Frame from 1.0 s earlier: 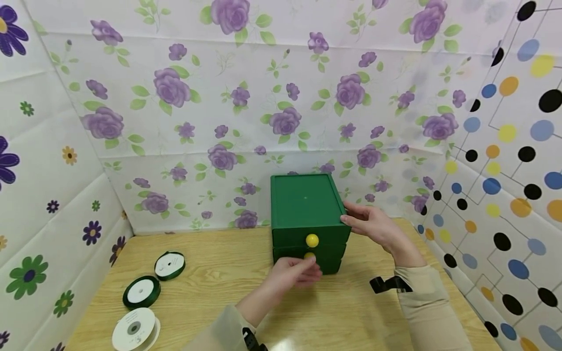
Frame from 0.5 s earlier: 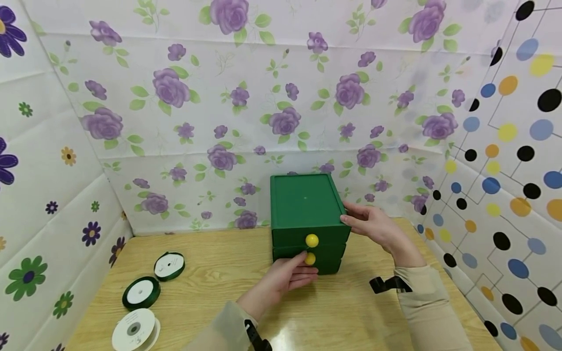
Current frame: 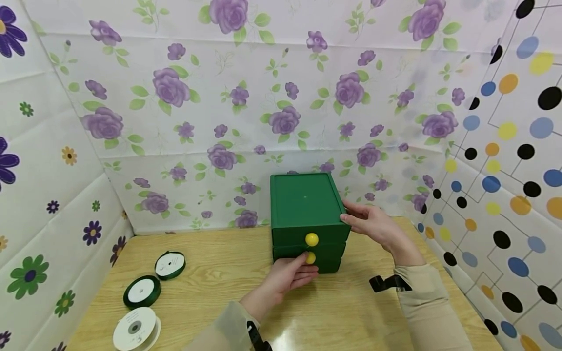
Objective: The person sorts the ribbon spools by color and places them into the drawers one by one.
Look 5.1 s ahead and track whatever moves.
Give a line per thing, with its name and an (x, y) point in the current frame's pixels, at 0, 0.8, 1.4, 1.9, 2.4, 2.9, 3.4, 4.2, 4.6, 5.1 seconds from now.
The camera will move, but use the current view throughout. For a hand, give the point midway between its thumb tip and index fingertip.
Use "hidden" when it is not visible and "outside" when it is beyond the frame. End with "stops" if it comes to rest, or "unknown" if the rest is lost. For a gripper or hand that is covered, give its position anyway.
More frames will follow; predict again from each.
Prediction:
green middle drawer with yellow knob: (310, 252) (313, 265) (314, 273) (315, 277) stops
left hand: (307, 256) (311, 273) (314, 286) (316, 294) (316, 299) (316, 300) (314, 302) (292, 314) (256, 296) (213, 281)

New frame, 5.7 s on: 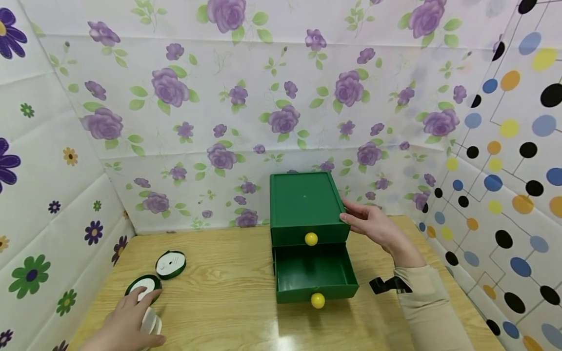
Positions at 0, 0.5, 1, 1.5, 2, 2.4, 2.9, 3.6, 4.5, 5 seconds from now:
white ribbon spool: (146, 323) (141, 327) (141, 327) (142, 327) (142, 326) (151, 322) (198, 299) (275, 272) (321, 266) (318, 273)
left hand: (166, 308) (156, 321) (155, 322) (154, 322) (153, 320) (162, 314) (207, 291) (280, 267) (327, 264) (324, 272)

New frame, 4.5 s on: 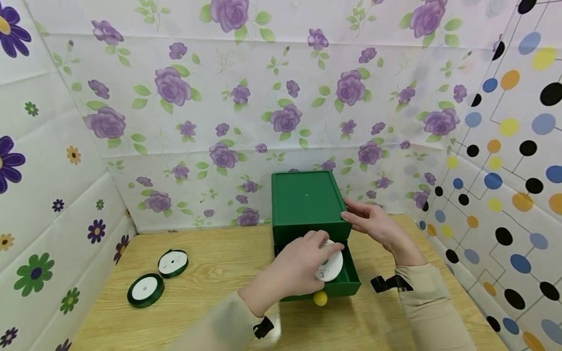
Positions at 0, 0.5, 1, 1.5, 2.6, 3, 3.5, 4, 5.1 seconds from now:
white ribbon spool: (325, 263) (322, 270) (321, 272) (324, 275) (321, 275) (321, 274) stops
left hand: (330, 262) (327, 270) (325, 270) (328, 272) (325, 274) (326, 273) (332, 269) (337, 306) (322, 315)

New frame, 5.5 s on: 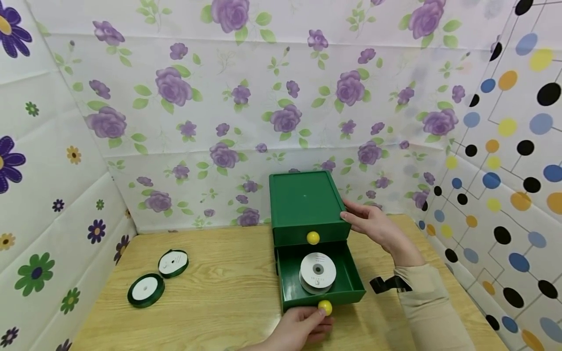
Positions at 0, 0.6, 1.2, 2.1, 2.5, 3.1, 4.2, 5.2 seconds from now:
green middle drawer with yellow knob: (321, 287) (319, 283) (316, 276) (311, 253) stops
green bottom drawer with yellow knob: hidden hidden hidden hidden (317, 263) (317, 263) (311, 267) (317, 293)
white ribbon spool: (317, 271) (316, 267) (314, 258) hidden hidden hidden hidden hidden
left hand: (324, 308) (322, 303) (318, 291) (311, 258) (310, 255) (313, 274) (311, 271) (319, 313)

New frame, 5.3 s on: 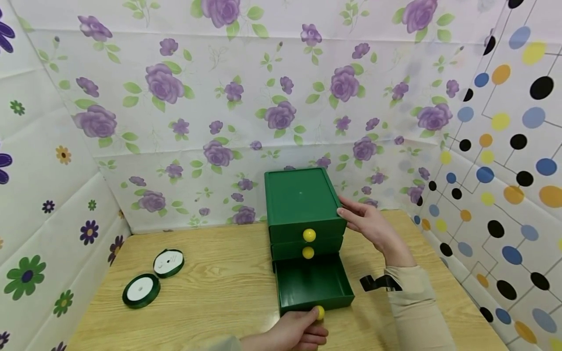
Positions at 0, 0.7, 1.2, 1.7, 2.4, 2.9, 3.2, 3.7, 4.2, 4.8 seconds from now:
left hand: (316, 312) (320, 323) (314, 332) (285, 308) (218, 274) (169, 263) (154, 266) (146, 277) (147, 281) (149, 282)

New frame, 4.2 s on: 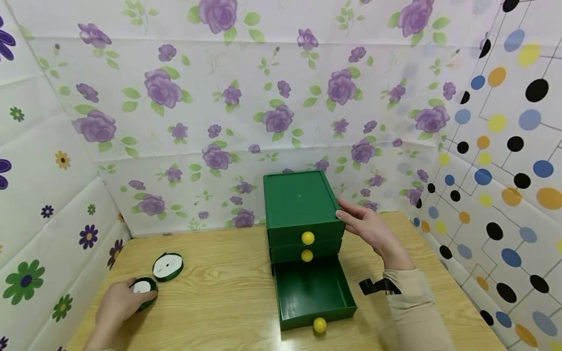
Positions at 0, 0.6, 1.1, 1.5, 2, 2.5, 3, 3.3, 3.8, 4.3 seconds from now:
green ribbon spool: (140, 292) (140, 294) (139, 295) (138, 296) (139, 295) (203, 286) (297, 288) (319, 287) (324, 287) (329, 293)

